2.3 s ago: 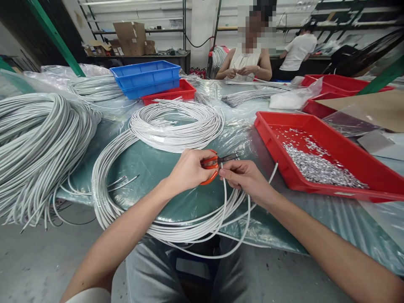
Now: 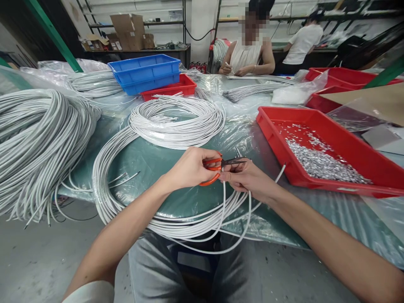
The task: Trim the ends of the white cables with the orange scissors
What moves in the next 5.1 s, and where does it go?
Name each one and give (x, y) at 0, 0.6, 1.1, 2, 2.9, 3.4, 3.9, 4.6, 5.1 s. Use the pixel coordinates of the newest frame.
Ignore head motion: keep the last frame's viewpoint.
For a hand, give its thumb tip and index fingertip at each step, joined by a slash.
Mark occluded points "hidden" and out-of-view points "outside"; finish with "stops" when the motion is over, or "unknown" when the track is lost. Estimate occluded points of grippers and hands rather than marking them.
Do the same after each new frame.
orange-handled scissors: (217, 166) (217, 165) (212, 159) (207, 165) (207, 165) (208, 169) stops
white cable: (224, 199) (224, 198) (225, 195) (231, 195) (231, 194) (238, 194) (240, 196) (241, 197) (238, 195)
left hand: (213, 171)/(206, 170) (218, 172)/(206, 170) (212, 163)/(204, 164) (205, 170)/(201, 175) (206, 170)/(203, 175) (208, 175)/(205, 180) (212, 175)/(201, 177) (217, 179)/(201, 178) (213, 175)/(203, 178)
right hand: (216, 178)/(225, 179) (217, 173)/(226, 176) (220, 168)/(222, 175) (224, 164)/(227, 175) (225, 162)/(229, 175) (228, 163)/(227, 176) (231, 168)/(238, 183) (230, 172)/(231, 184) (227, 166)/(221, 176)

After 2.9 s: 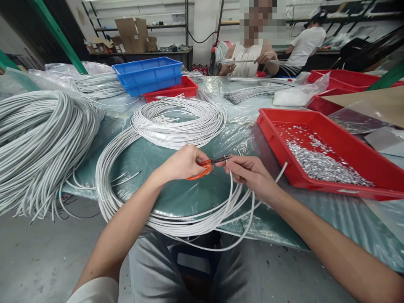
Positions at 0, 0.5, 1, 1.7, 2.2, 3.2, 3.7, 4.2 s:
orange-handled scissors: (207, 165) (208, 169) (209, 170) (209, 172) (210, 169) (209, 158) (213, 161) (212, 171)
white cable: (230, 194) (237, 194) (239, 195) (239, 197) (237, 195) (231, 191) (235, 194) (238, 198)
left hand: (206, 170)/(203, 175) (208, 174)/(204, 180) (212, 175)/(201, 177) (216, 178)/(201, 178) (213, 175)/(203, 178) (211, 164)/(202, 167) (212, 166)/(209, 169) (208, 176)/(201, 175)
right hand: (225, 162)/(229, 175) (228, 163)/(226, 176) (230, 168)/(237, 183) (229, 172)/(231, 184) (226, 167)/(221, 176) (224, 160)/(225, 173) (221, 164)/(221, 178) (218, 174)/(228, 184)

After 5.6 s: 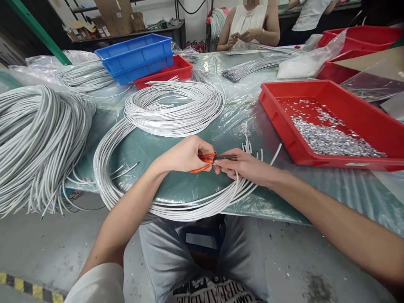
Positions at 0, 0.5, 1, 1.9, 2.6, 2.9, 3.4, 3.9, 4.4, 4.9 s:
orange-handled scissors: (210, 159) (206, 150) (204, 142) (205, 142) (206, 142) (204, 141) (201, 142) (203, 143) (195, 135) (202, 140)
white cable: (237, 187) (237, 184) (236, 180) (234, 178) (230, 179) (229, 179) (227, 177) (226, 180) (227, 179) (228, 177)
left hand: (203, 165)/(199, 162) (209, 160)/(209, 162) (215, 152)/(214, 153) (221, 151)/(214, 151) (223, 148)/(213, 151) (224, 147)/(214, 149) (222, 142)/(209, 153) (221, 144)/(208, 155) (216, 132)/(209, 142) (215, 145)/(201, 148)
right hand: (210, 163)/(218, 173) (216, 159)/(215, 170) (219, 155)/(214, 165) (219, 152)/(219, 159) (216, 151)/(217, 160) (217, 152)/(216, 158) (217, 152)/(218, 155) (216, 157)/(211, 142) (216, 154)/(211, 142) (217, 152)/(215, 144)

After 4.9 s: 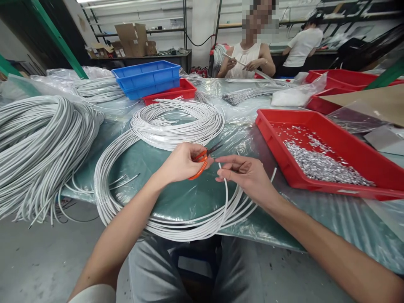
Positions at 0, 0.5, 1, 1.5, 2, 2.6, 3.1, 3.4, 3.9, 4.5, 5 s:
orange-handled scissors: (203, 158) (202, 165) (202, 165) (201, 162) (201, 165) (201, 167) (201, 167) (201, 169) (200, 171) (202, 160) (206, 161)
left hand: (215, 164)/(202, 166) (197, 168)/(193, 170) (197, 167)/(192, 168) (195, 164)/(192, 165) (194, 167)/(190, 169) (195, 168)/(190, 173) (196, 168)/(190, 171) (195, 170)/(188, 174) (202, 173)/(187, 175) (217, 165)/(210, 169) (220, 174)/(220, 168)
right hand: (217, 171)/(216, 162) (217, 169)/(218, 163) (217, 168)/(216, 159) (218, 169)/(217, 161) (217, 170)/(220, 163) (217, 169)/(220, 163) (218, 168)/(220, 163) (217, 170)/(220, 165) (216, 171)/(219, 165) (216, 172)/(221, 149) (217, 176)/(223, 155)

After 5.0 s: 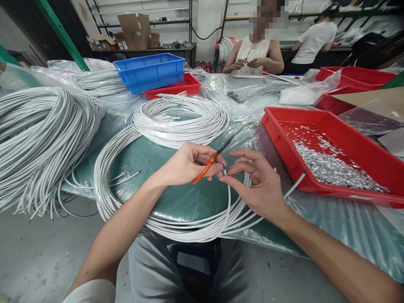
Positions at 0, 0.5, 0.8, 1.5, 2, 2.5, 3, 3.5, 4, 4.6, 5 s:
orange-handled scissors: (211, 160) (214, 162) (216, 162) (210, 161) (210, 161) (209, 163) (209, 165) (207, 170) (210, 167) (213, 159) (212, 160)
left hand: (226, 175)/(226, 168) (214, 169)/(211, 172) (212, 168)/(213, 171) (207, 162)/(205, 164) (208, 163)/(204, 163) (212, 164)/(203, 162) (213, 168)/(199, 172) (217, 176)/(193, 177) (224, 174)/(210, 182) (232, 169)/(225, 168) (221, 168)/(225, 167)
right hand: (222, 176)/(230, 155) (219, 174)/(222, 171) (225, 169)/(224, 181) (230, 163)/(233, 169) (231, 163)/(230, 166) (230, 163)/(229, 168) (231, 165)/(229, 170) (230, 169)/(228, 172) (232, 166)/(228, 167) (224, 170)/(221, 174) (223, 171)/(220, 174)

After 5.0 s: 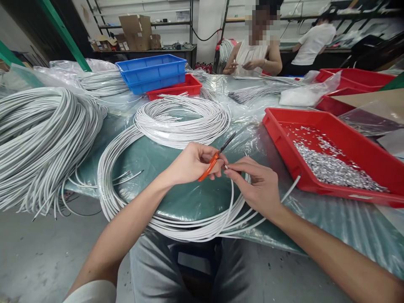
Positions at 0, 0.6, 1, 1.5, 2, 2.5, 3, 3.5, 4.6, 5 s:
orange-handled scissors: (215, 159) (217, 162) (216, 163) (209, 165) (212, 169) (211, 171) (211, 171) (212, 171) (217, 158) (215, 157)
left hand: (224, 167)/(228, 166) (219, 171)/(222, 171) (215, 173)/(220, 173) (219, 174)/(205, 175) (224, 179)/(210, 182) (226, 182)/(211, 186) (226, 182)/(210, 186) (227, 180)/(210, 186) (238, 167)/(228, 166) (238, 168)/(227, 172)
right hand: (226, 170)/(223, 173) (225, 170)/(221, 174) (225, 171)/(222, 175) (231, 165)/(228, 164) (231, 165)/(229, 168) (232, 166)/(231, 171) (232, 167)/(231, 169) (233, 166)/(232, 169) (229, 169)/(226, 172) (232, 171)/(227, 179)

